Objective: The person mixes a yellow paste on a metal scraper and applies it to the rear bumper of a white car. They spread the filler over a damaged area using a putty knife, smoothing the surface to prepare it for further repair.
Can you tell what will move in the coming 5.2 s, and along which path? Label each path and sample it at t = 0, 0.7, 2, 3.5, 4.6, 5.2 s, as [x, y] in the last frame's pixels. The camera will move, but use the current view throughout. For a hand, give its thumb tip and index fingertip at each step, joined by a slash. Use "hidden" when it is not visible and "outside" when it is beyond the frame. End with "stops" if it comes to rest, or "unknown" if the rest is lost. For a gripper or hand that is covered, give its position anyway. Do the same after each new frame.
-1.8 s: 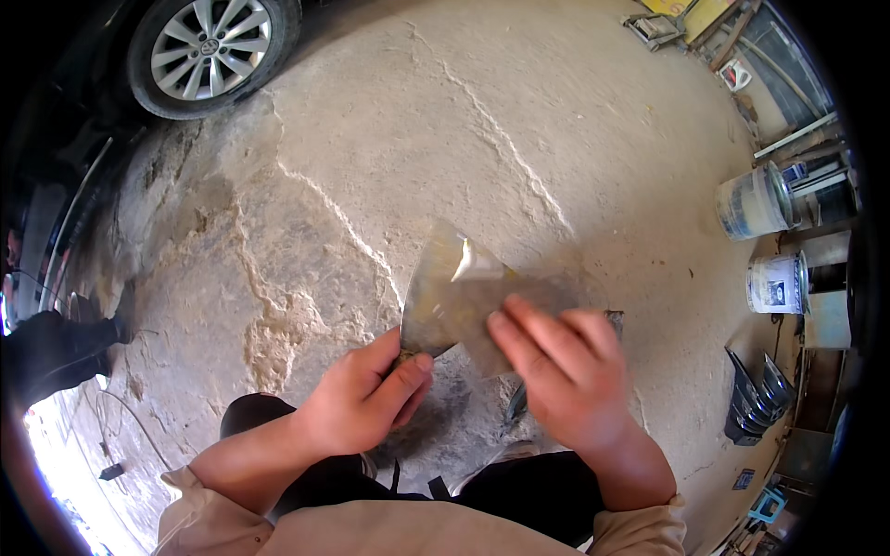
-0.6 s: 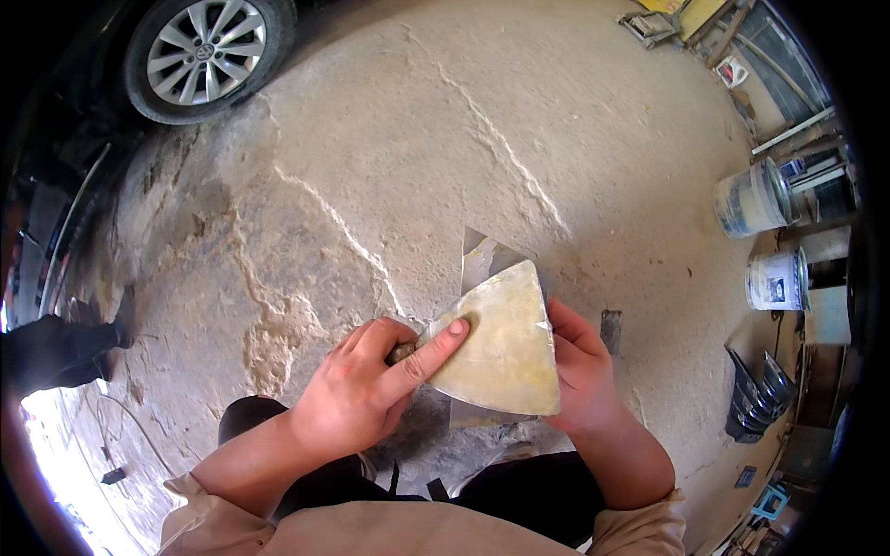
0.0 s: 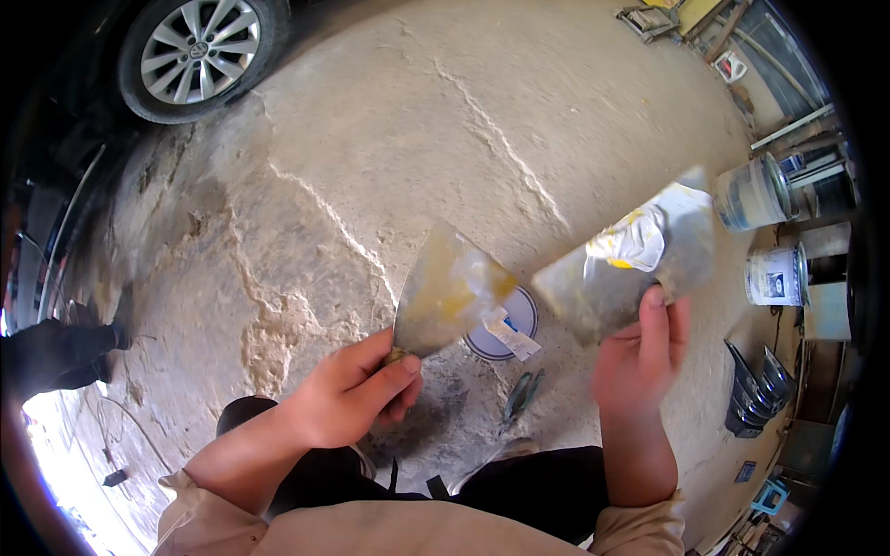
triangular putty knife with handle: [439, 299] [449, 318] [451, 308] [466, 321] [443, 292] [490, 350]
rectangular metal scraper: [629, 259] [550, 326] [538, 327] [540, 327] [500, 337] [504, 298]
left hand: [413, 366]/[423, 369] [408, 373]/[401, 398] [420, 365]/[412, 387] [440, 377]/[444, 392] [428, 369]/[430, 382] [426, 392]/[460, 334]
right hand: [651, 294]/[647, 258] [556, 343]/[533, 314] [563, 346]/[541, 317] [572, 354]/[547, 320] [551, 375]/[528, 340] [532, 341]/[518, 313]

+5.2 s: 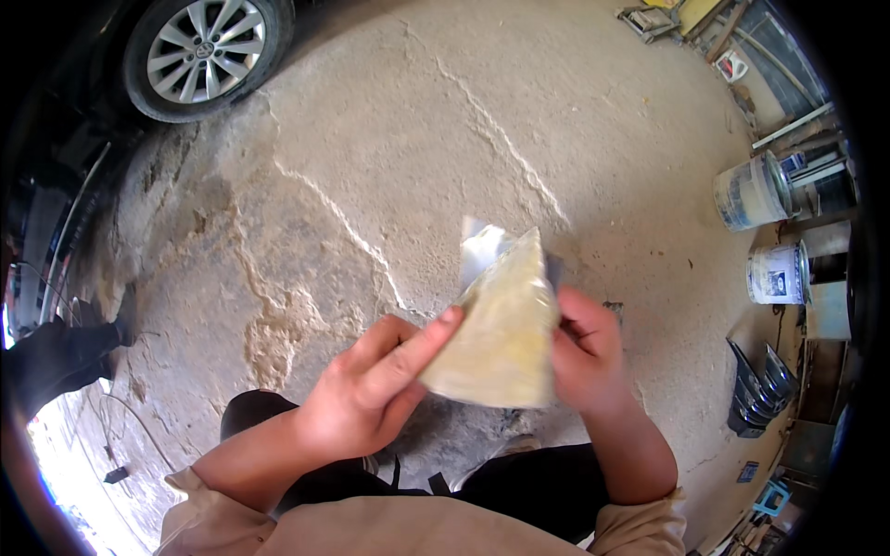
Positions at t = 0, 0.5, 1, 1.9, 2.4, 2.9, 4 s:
triangular putty knife with handle: [489, 334] [480, 308] [461, 325] [427, 270] [474, 322] [455, 311] [437, 277]
rectangular metal scraper: [503, 285] [609, 303] [535, 325] [582, 259] [600, 308] hidden [499, 285]
left hand: [427, 377]/[459, 317] [415, 364]/[444, 304] [437, 392]/[458, 393] [417, 359]/[423, 353] [433, 375]/[453, 387] [420, 370]/[446, 373] [440, 350]/[442, 353]
right hand: [531, 328]/[517, 300] [628, 281]/[601, 255] [570, 346]/[544, 322] [606, 280]/[604, 239] [592, 334]/[595, 291] [562, 336]/[541, 300] [510, 338]/[492, 293]

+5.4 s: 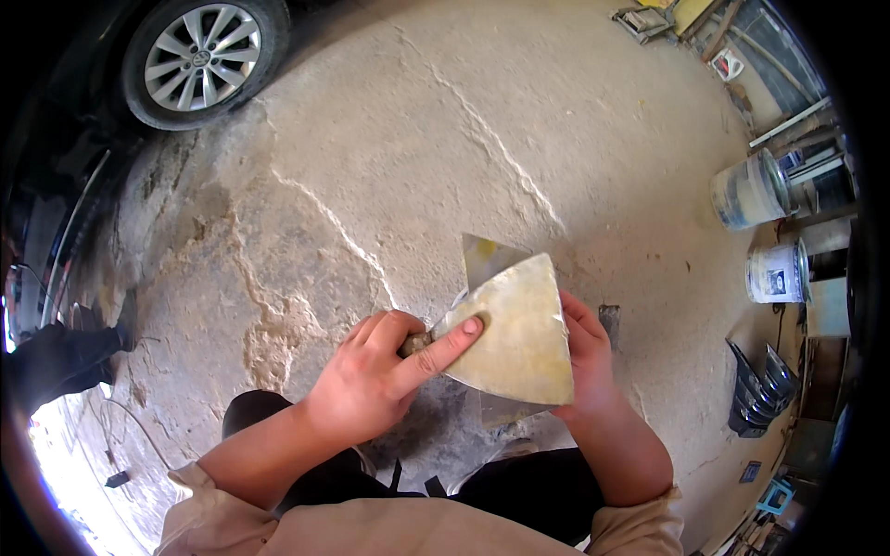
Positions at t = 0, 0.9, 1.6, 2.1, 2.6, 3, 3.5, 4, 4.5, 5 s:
triangular putty knife with handle: [503, 336] [465, 325] [475, 343] [423, 274] [454, 320] [429, 262] [431, 251] [437, 256] [453, 314] [498, 333]
rectangular metal scraper: [501, 313] [567, 311] [560, 260] [641, 275] [550, 338] [580, 252] [444, 305] [459, 305] [546, 314] [489, 298]
left hand: [407, 366]/[473, 323] [423, 368]/[443, 386] [421, 385]/[439, 410] [381, 329]/[413, 356] [413, 367]/[426, 385] [428, 350]/[436, 326] [437, 361]/[442, 325] [432, 354]/[444, 328] [422, 390]/[436, 386] [413, 370]/[465, 323]
right hand: [546, 305]/[517, 284] [572, 324]/[557, 298] [555, 303]/[545, 257] [647, 297]/[644, 253] [556, 347]/[539, 318] [583, 286]/[581, 244] [477, 351]/[459, 295] [501, 341]/[477, 302] [574, 333]/[549, 302] [536, 313]/[510, 289]

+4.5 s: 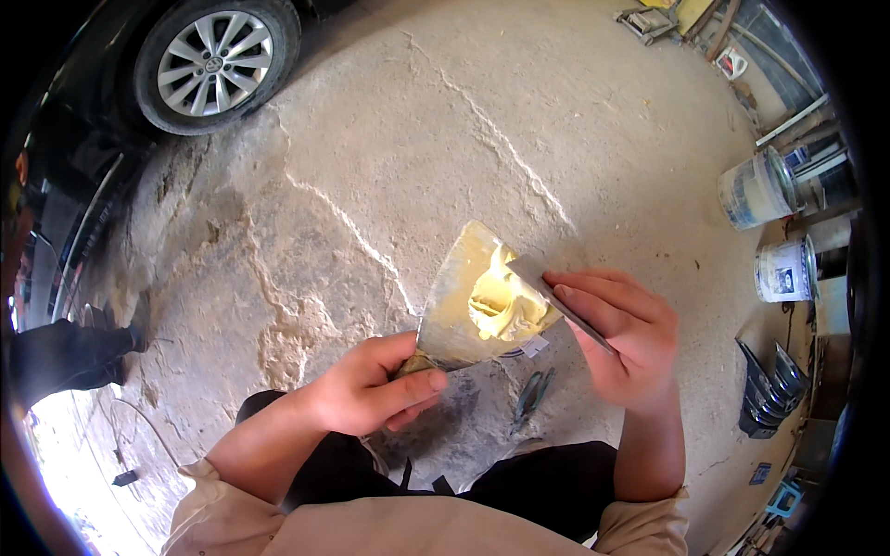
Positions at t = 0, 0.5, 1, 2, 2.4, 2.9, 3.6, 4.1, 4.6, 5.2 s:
triangular putty knife with handle: [470, 306] [513, 324] [462, 281] [444, 260] [441, 263] [448, 259] [503, 295] [499, 296] [466, 262] [469, 286]
rectangular metal scraper: [559, 303] [504, 290] [638, 268] [495, 254] [490, 248] [518, 254] [511, 248] [566, 272] [644, 225] [547, 279]
left hand: [440, 379]/[453, 376] [431, 362]/[482, 313] [428, 347]/[443, 307] [449, 325]/[458, 311] [449, 318]/[457, 311] [433, 318]/[434, 329] [435, 328]/[476, 275] [411, 322]/[474, 286] [430, 316]/[453, 324] [436, 337]/[450, 346]
right hand: [586, 321]/[561, 291] [550, 304]/[525, 282] [667, 267]/[637, 234] [508, 303]/[493, 263] [511, 298]/[491, 254] [547, 285]/[529, 248] [541, 266]/[518, 251] [598, 276]/[570, 248] [646, 269]/[656, 234] [561, 303]/[542, 265]

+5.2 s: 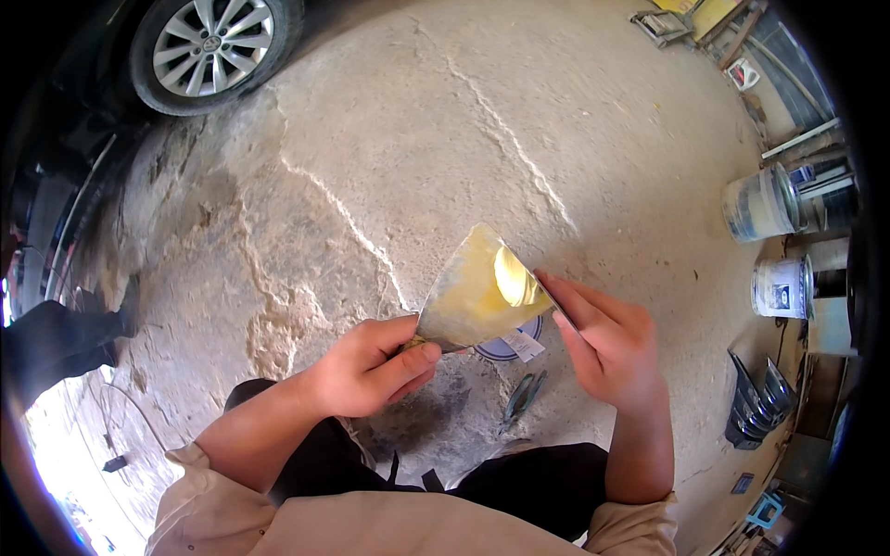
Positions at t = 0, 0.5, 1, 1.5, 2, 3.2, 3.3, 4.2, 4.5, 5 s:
triangular putty knife with handle: [470, 297] [449, 260] [446, 264] [469, 289] [496, 308] [448, 255] [441, 248] [439, 284] [454, 284] [429, 263]
rectangular metal scraper: [553, 297] [539, 267] [494, 283] [543, 286] [535, 284] [558, 290] [575, 277] [494, 268] [519, 284] [510, 310]
left hand: [432, 350]/[446, 358] [441, 325]/[448, 330] [438, 331]/[440, 338] [444, 344]/[443, 358] [441, 353]/[475, 308] [428, 338]/[428, 348] [426, 330]/[426, 341] [437, 335]/[437, 339] [439, 341]/[434, 352] [422, 342]/[436, 316]
right hand: [567, 322]/[550, 284] [559, 312]/[546, 263] [516, 321]/[501, 274] [572, 316]/[553, 277] [542, 311]/[523, 296] [580, 319]/[566, 284] [582, 313]/[571, 278] [513, 321]/[497, 279] [558, 317]/[540, 281] [536, 309]/[521, 301]

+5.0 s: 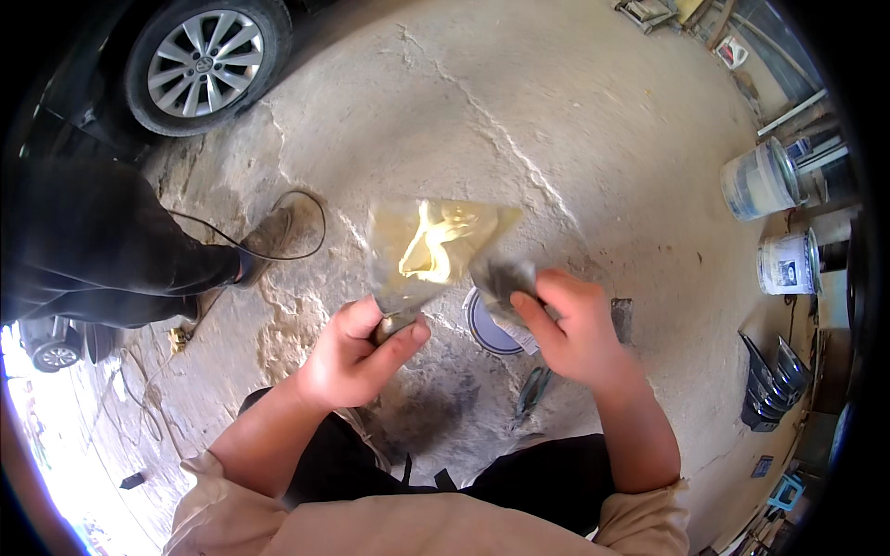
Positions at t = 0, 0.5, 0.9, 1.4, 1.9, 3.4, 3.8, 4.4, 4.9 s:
triangular putty knife with handle: [423, 259] [506, 296] [478, 287] [469, 300] [443, 247] [480, 296] [495, 302] [475, 300] [455, 291]
rectangular metal scraper: [506, 300] [566, 283] [655, 235] [550, 285] [460, 293] [537, 280] [565, 298] [609, 290] [546, 292]
left hand: [420, 335]/[432, 309] [416, 328]/[473, 288] [446, 340]/[453, 350] [433, 362]/[436, 371] [437, 343]/[444, 328] [426, 356]/[453, 300] [411, 344]/[466, 300] [439, 351]/[454, 367] [420, 342]/[441, 344]
right hand: [532, 298]/[516, 291] [550, 331]/[568, 271] [652, 279]/[652, 249] [568, 316]/[548, 286] [499, 342]/[476, 301] [547, 300]/[528, 286] [580, 310]/[568, 266] [595, 312]/[601, 284] [561, 316]/[535, 291]

